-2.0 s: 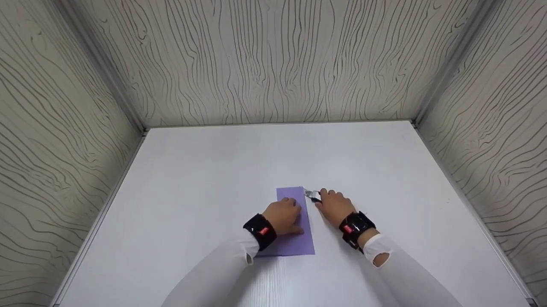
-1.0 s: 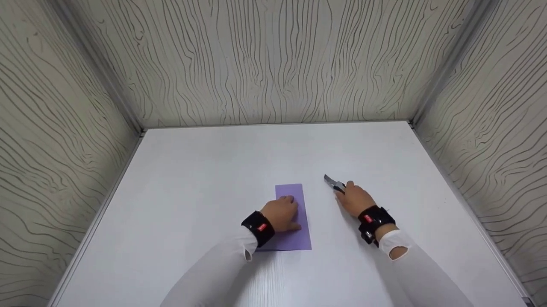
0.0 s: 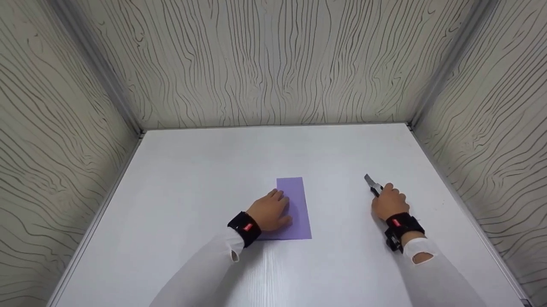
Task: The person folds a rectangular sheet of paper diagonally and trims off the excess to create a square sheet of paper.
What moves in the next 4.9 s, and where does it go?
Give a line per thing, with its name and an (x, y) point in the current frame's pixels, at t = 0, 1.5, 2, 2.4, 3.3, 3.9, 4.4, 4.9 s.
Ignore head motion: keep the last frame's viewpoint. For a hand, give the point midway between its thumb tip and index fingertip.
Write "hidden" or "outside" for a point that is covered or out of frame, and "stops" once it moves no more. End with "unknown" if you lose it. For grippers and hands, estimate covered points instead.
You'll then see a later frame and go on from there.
large purple paper sheet with diagonal crease: (279, 225) (279, 225) (279, 225) (279, 225) (278, 222) (278, 221) (277, 217) (281, 210)
narrow purple paper strip: (294, 207) (294, 207) (294, 207) (293, 209) (297, 213) (297, 212) (296, 220) (297, 228)
left hand: (295, 215) (277, 246) (280, 245) (281, 247) (281, 250) (281, 250) (281, 248) (282, 237)
right hand: (388, 204) (292, 222) (292, 218) (293, 217) (293, 226) (293, 220) (293, 230) (296, 236)

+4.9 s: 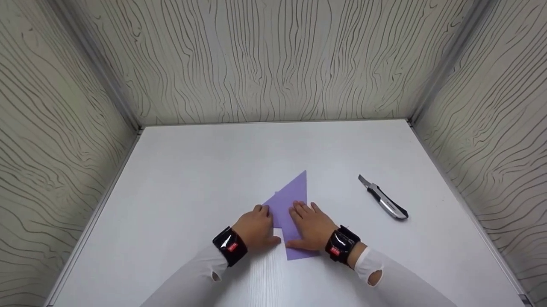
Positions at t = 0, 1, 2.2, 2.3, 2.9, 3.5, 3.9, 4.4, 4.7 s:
large purple paper sheet with diagonal crease: (282, 207) (280, 199) (285, 198) (285, 198) (282, 189) (294, 186) (286, 177) (277, 195) (277, 203)
narrow purple paper strip: (297, 224) (322, 214) (336, 205) stops
left hand: (282, 233) (273, 226) (277, 221) (278, 220) (273, 201) (282, 198) (263, 194) (254, 199) (252, 204)
right hand: (295, 233) (321, 219) (306, 203) (306, 202) (304, 196) (313, 196) (321, 197) (316, 221) (313, 230)

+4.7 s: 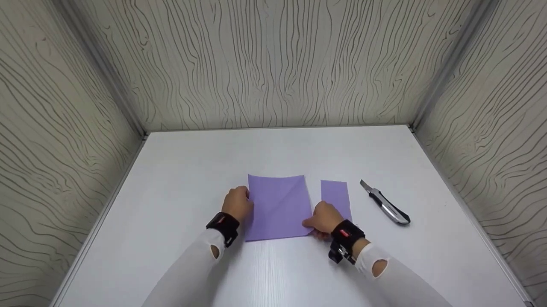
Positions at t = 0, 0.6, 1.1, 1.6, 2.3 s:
left hand: (254, 209) (282, 210) (283, 220) (285, 220) (269, 235)
right hand: (315, 234) (315, 236) (306, 226) (289, 219) (305, 201)

